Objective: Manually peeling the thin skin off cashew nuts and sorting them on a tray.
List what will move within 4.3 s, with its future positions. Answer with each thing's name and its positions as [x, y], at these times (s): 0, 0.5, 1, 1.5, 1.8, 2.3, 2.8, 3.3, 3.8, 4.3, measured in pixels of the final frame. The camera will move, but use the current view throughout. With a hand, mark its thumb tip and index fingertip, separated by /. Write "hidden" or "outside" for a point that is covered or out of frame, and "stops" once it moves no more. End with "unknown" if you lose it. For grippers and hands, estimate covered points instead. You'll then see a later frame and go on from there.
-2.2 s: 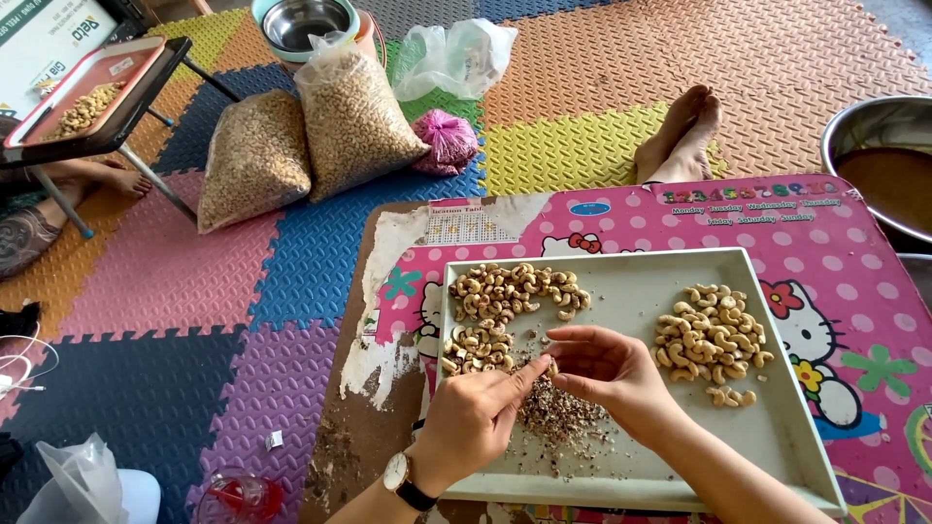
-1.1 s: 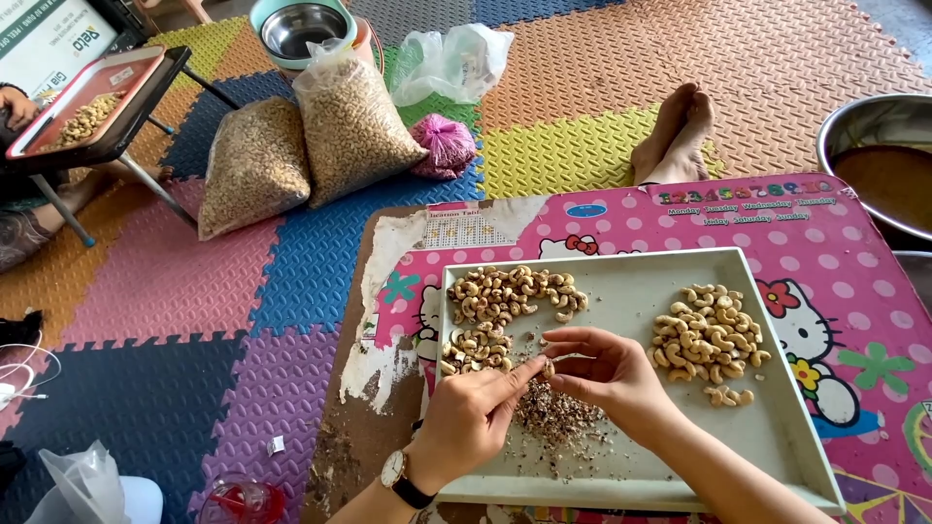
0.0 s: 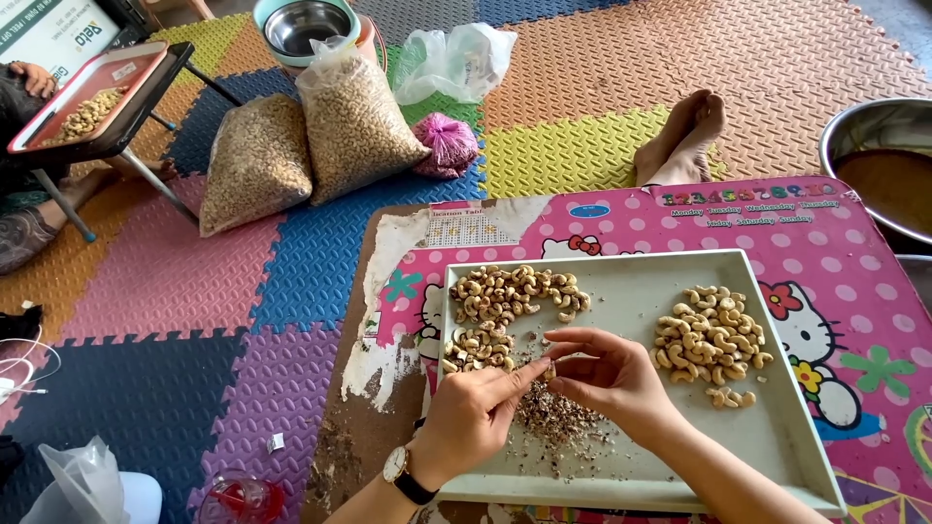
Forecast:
right hand: [556, 390]/[548, 335] [555, 391]/[548, 335] [553, 389]/[548, 335] [559, 383]/[551, 354] [564, 374]/[551, 343] [560, 379]/[549, 355] [559, 381]/[550, 361] [560, 381]/[552, 362] [573, 389]/[566, 374] [562, 383]/[554, 364]

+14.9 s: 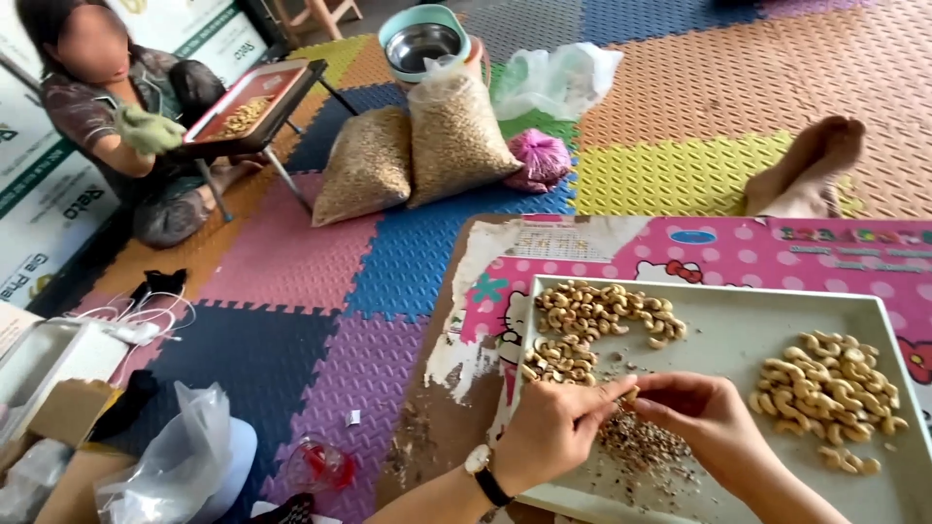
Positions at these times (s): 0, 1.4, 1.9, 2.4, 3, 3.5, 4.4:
cashew nut: [631, 394] [633, 405] [648, 392] [653, 393] [647, 394] stops
small black-handled peeling knife: hidden hidden [601, 393] [591, 401] [591, 406] [584, 412] [585, 411]
left hand: [607, 408]/[634, 381] [598, 410]/[629, 382] [602, 403]/[605, 391] [607, 409]/[591, 400] [607, 413]/[593, 403] [605, 412]/[618, 375] [604, 417]/[624, 376]
right hand: [642, 415]/[633, 389] [648, 411]/[634, 391] [662, 391]/[643, 387] [669, 385]/[649, 387] [665, 396]/[646, 383] [663, 399]/[644, 382] [661, 407]/[644, 376]

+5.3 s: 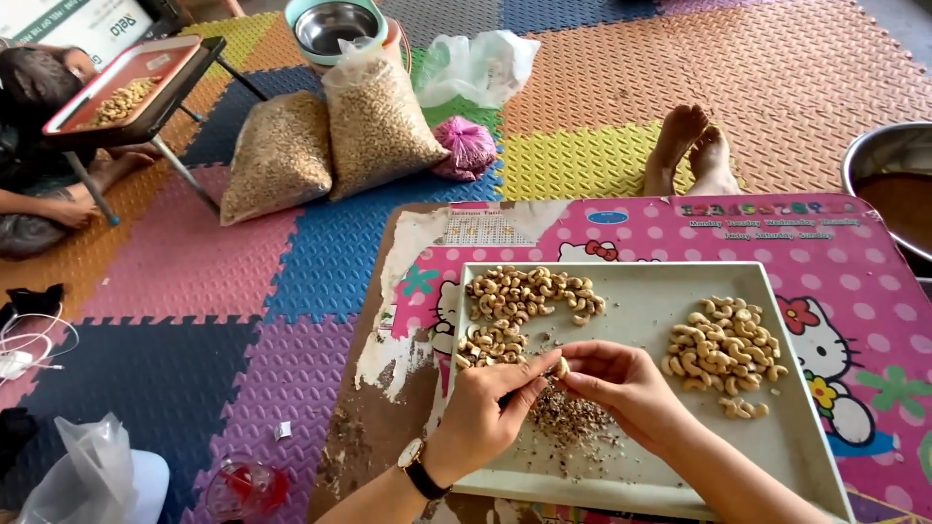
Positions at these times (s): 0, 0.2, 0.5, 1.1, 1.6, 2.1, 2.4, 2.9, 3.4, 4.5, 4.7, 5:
small black-handled peeling knife: [507, 399] [506, 401] [507, 407] hidden hidden hidden hidden [524, 381] [515, 403] stops

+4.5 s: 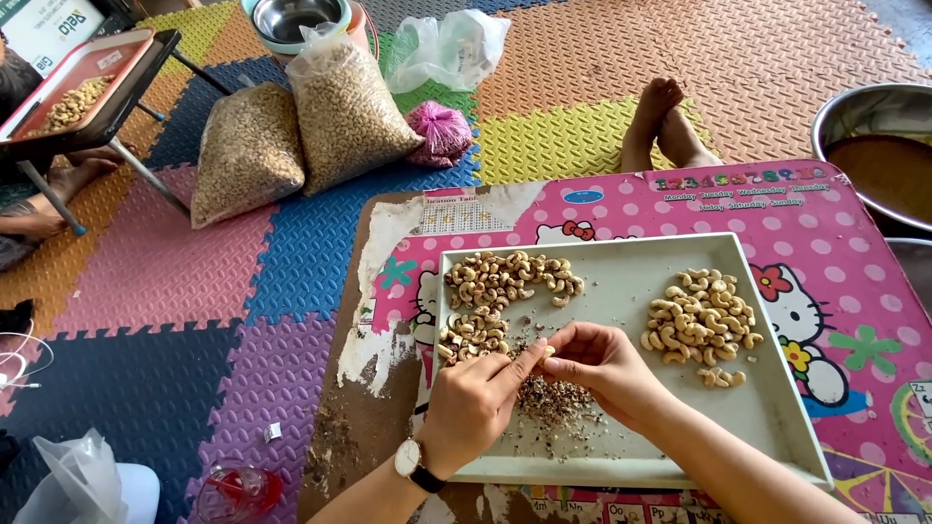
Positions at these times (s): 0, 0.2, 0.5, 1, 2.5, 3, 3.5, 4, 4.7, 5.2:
left hand: [514, 377]/[540, 339] [524, 379]/[545, 342] [525, 379]/[547, 342] [513, 379]/[540, 341] [520, 377]/[545, 346] [520, 377]/[543, 341] [517, 377]/[542, 341] [516, 377]/[541, 342] [508, 367]/[518, 341] [522, 382]/[537, 338]
right hand: [552, 368]/[546, 352] [553, 369]/[548, 350] [553, 370]/[547, 349] [549, 372]/[547, 353] [556, 362]/[534, 337] [555, 366]/[537, 349] [554, 368]/[536, 350] [553, 369]/[534, 353] [555, 359]/[530, 347] [560, 363]/[539, 352]

